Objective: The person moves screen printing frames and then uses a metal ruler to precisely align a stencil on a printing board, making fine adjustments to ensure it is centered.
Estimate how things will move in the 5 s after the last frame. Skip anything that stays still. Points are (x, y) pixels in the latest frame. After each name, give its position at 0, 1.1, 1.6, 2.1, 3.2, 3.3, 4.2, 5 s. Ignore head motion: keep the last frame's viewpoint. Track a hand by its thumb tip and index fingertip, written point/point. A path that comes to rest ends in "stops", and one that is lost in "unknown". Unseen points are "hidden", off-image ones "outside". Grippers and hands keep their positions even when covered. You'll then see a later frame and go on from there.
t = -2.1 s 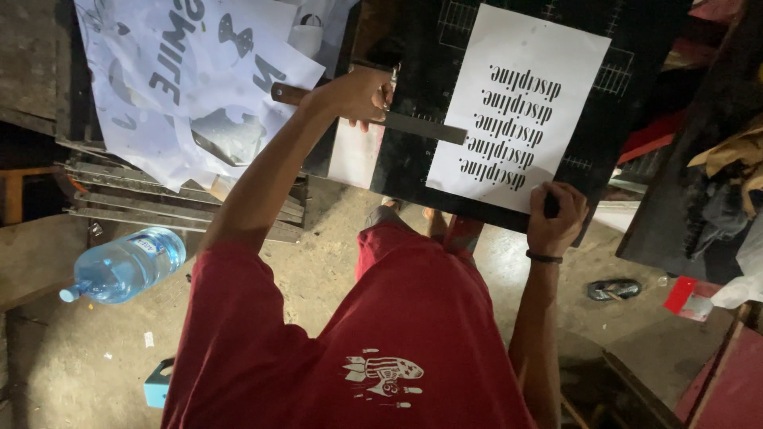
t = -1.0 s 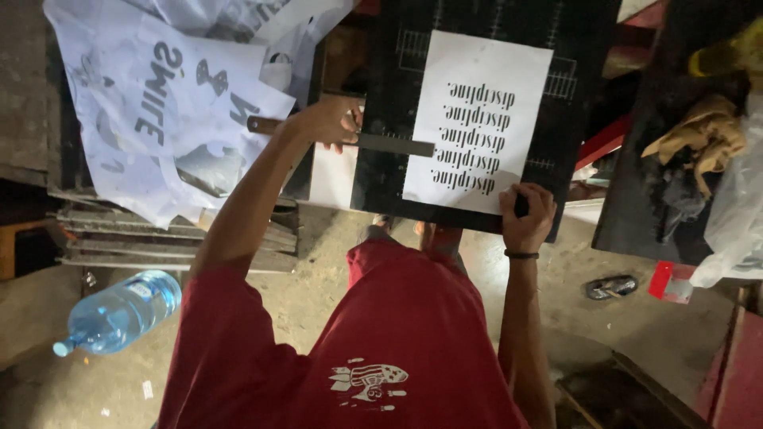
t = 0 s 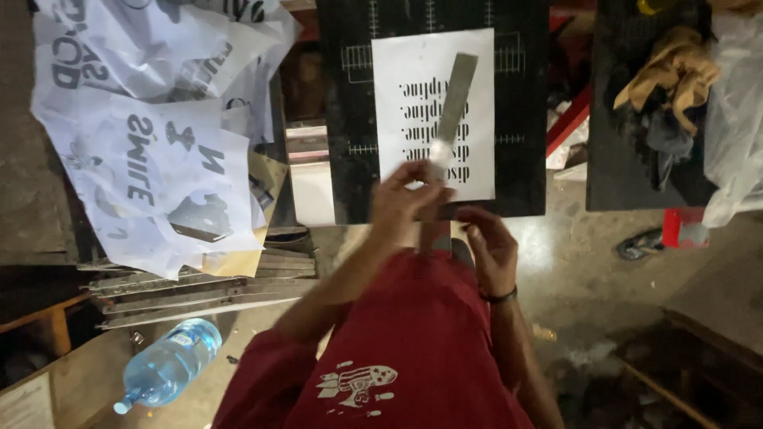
metal ruler: (442, 145) (466, 252) (468, 246) stops
left hand: (441, 185)/(431, 159) (439, 193)/(444, 189) (446, 200)/(461, 191) (449, 196)/(465, 186) stops
right hand: (471, 223)/(470, 208) (469, 287)/(472, 286) (471, 281)/(473, 282) (473, 280)/(475, 278) (472, 279)/(473, 277) stops

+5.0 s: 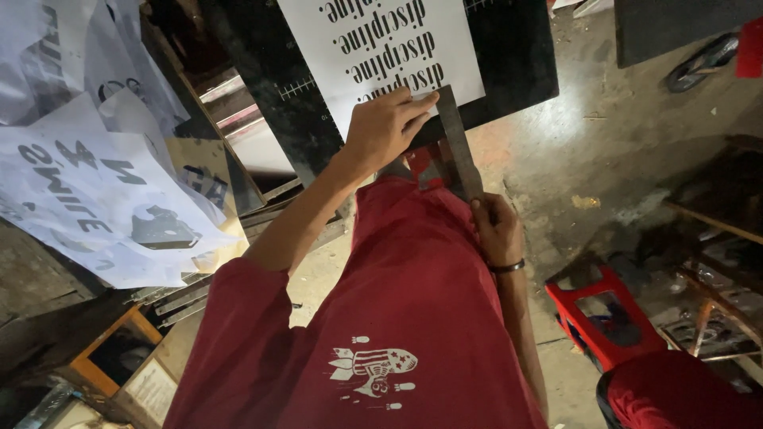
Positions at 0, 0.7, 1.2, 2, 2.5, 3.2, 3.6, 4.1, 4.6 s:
metal ruler: (464, 161) (463, 161) (464, 163) (495, 182) (493, 180) (490, 179) (487, 178) (465, 165) (464, 162)
left hand: (428, 113)/(436, 100) (429, 113)/(432, 105) (429, 113)/(433, 105) (423, 118)/(431, 100) (420, 125)/(429, 102) (420, 127)/(427, 101) (422, 124)/(428, 103) (419, 118)/(436, 99) (419, 116)/(437, 95)
right hand: (477, 201)/(477, 198) (476, 202)/(477, 199) (475, 203)/(476, 199) (505, 227)/(510, 213) (503, 226)/(509, 209) (499, 225)/(504, 209) (495, 224)/(501, 208) (477, 206)/(479, 196) (475, 203)/(475, 194)

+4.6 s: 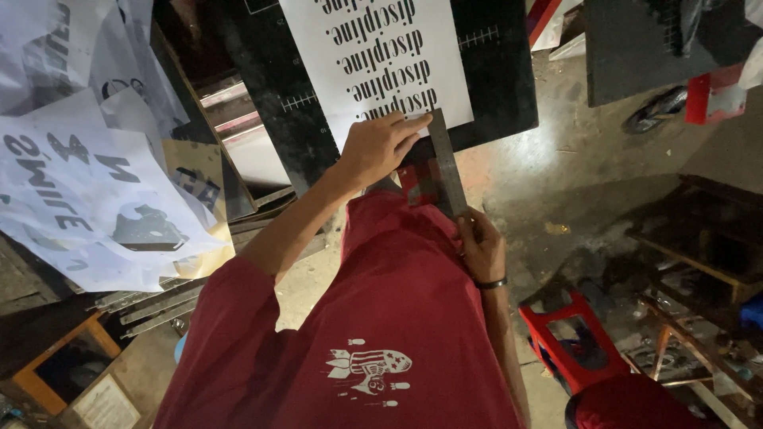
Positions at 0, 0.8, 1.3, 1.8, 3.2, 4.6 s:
metal ruler: (453, 180) (453, 181) (452, 182) (453, 180) (396, 199) (408, 199)
left hand: (414, 134)/(432, 117) (415, 135)/(432, 117) (415, 136)/(431, 118) (415, 135)/(433, 118) (358, 145)/(365, 137) (364, 154)/(372, 145)
right hand: (463, 219)/(462, 211) (460, 220)/(463, 211) (461, 220)/(463, 211) (460, 219)/(460, 211) (405, 235)/(407, 233) (416, 237)/(416, 228)

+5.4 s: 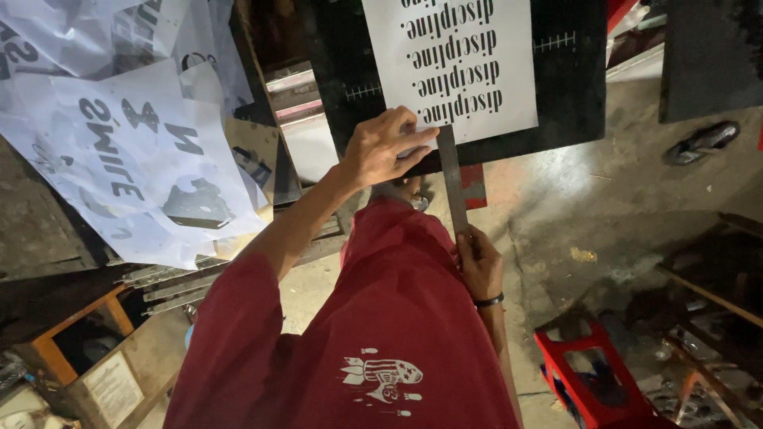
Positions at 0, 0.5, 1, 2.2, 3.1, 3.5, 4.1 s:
metal ruler: (457, 199) (458, 198) (459, 198) (458, 198) (456, 206) (451, 219) (446, 220)
left hand: (426, 146)/(440, 135) (426, 141)/(438, 135) (426, 142)/(436, 137) (425, 140)/(438, 134) (424, 142)/(436, 137) (419, 141)/(429, 142) (417, 139)/(421, 146)
right hand: (463, 236)/(463, 227) (465, 237)/(465, 227) (467, 237)/(465, 228) (464, 236)/(465, 226) (462, 242)/(461, 236) (457, 260)/(462, 252) (452, 260)/(454, 250)

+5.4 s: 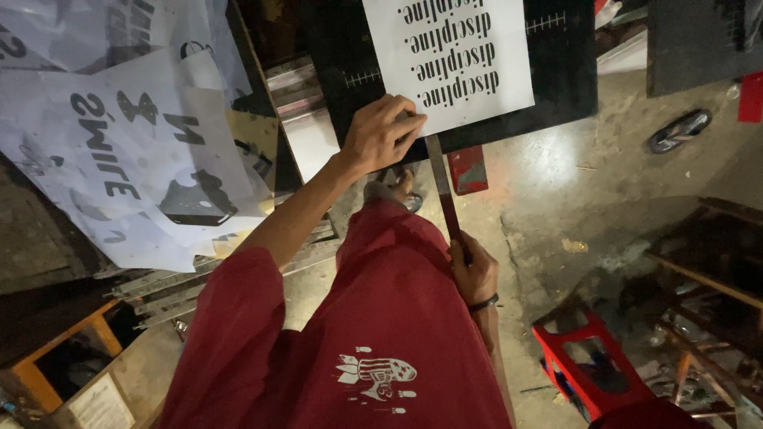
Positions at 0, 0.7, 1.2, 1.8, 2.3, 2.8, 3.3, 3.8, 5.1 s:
metal ruler: (447, 204) (448, 204) (447, 204) (445, 206) (466, 213) (537, 175) (545, 172) (559, 168) (448, 212)
left hand: (420, 123)/(424, 123) (418, 123)/(424, 124) (420, 123)/(426, 126) (418, 122)/(423, 126) (417, 125)/(421, 125) (386, 51)/(379, 38) outside outside (404, 126)/(400, 114)
right hand: (455, 242)/(456, 234) (456, 242)/(457, 234) (455, 242)/(456, 234) (453, 242)/(453, 233) (467, 250)/(467, 242) (527, 201)/(524, 201) (533, 194)/(527, 200) (547, 191)/(541, 195) (464, 242)/(463, 237)

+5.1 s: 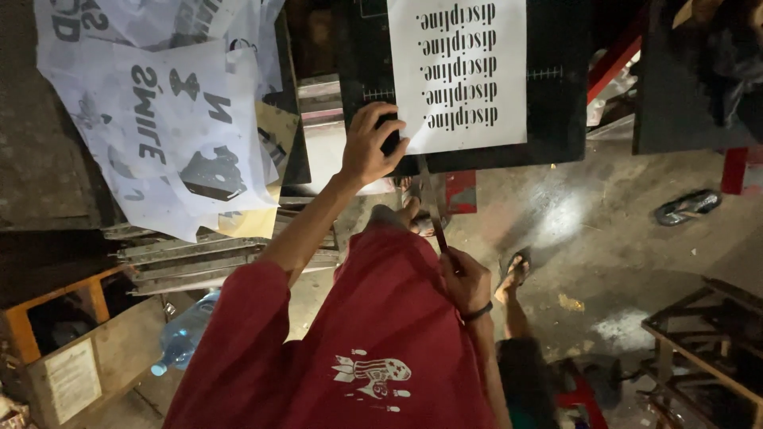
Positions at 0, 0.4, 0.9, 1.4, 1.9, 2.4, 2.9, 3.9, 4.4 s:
metal ruler: (436, 225) (434, 223) (434, 222) (433, 220) (443, 223) (503, 223) (508, 225) (508, 226) (475, 204)
right hand: (446, 255)/(446, 251) (438, 255)/(441, 249) (438, 253)/(442, 247) (437, 252)/(440, 245) (447, 256)/(448, 250) (492, 258)/(498, 251) (501, 259)/(505, 250) (503, 256)/(502, 247) (481, 233)/(473, 233)

